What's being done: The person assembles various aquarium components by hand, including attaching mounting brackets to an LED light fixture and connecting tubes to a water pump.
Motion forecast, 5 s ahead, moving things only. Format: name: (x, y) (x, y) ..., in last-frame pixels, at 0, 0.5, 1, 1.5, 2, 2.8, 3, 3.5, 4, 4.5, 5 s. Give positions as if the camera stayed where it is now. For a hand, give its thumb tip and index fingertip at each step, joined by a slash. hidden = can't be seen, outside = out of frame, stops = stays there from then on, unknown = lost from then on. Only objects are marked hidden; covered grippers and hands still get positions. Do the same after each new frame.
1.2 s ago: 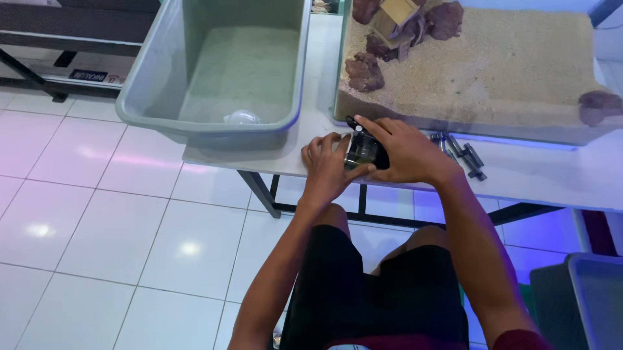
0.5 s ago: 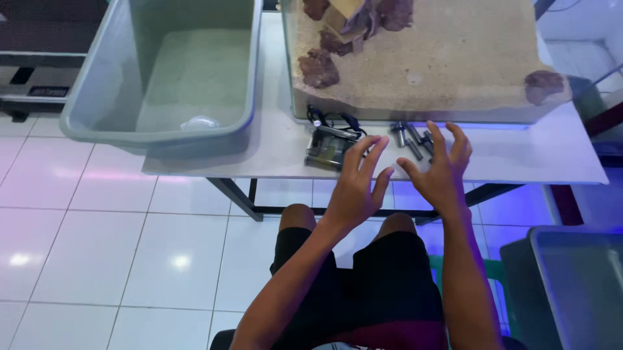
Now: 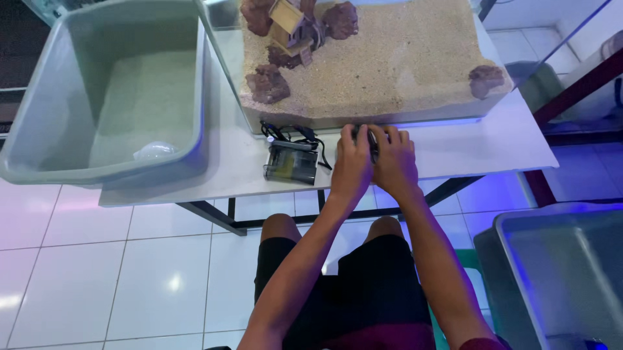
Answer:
bunch of small dark translucent plastic tubes: (368, 142) (366, 143) (363, 146) (363, 146) (372, 145) (434, 191) (484, 215) (587, 290) (610, 324) (546, 311) (532, 309)
left hand: (364, 149)/(364, 127) (367, 141)/(364, 130) (367, 136)/(370, 130) (370, 139)/(370, 133) (362, 138)/(370, 127) (421, 168)/(435, 160) (473, 172)/(496, 180) (582, 240)/(605, 259) (607, 295)/(615, 307) (576, 282)/(570, 285) (546, 271)/(528, 271)
right hand: (367, 160)/(369, 129) (367, 146)/(373, 134) (366, 147)/(370, 131) (368, 149)/(374, 139) (372, 148)/(371, 132) (426, 182)/(438, 167) (469, 203)/(483, 190) (584, 271)/(602, 267) (604, 306)/(620, 309) (524, 306)/(533, 292) (522, 312)/(527, 302)

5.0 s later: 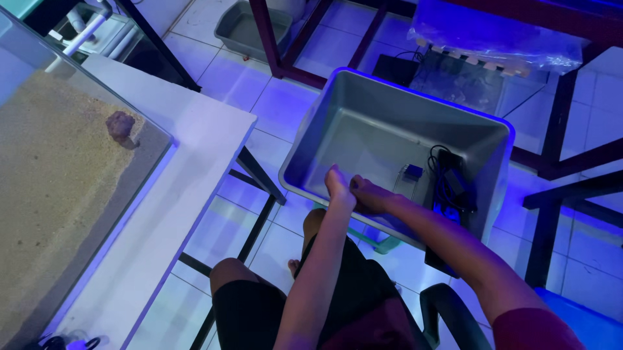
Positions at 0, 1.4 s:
bunch of small dark translucent plastic tubes: (356, 194) (338, 227)
left hand: (338, 163)/(338, 169) (324, 156)/(341, 145)
right hand: (352, 207)/(349, 196) (340, 202)/(333, 164)

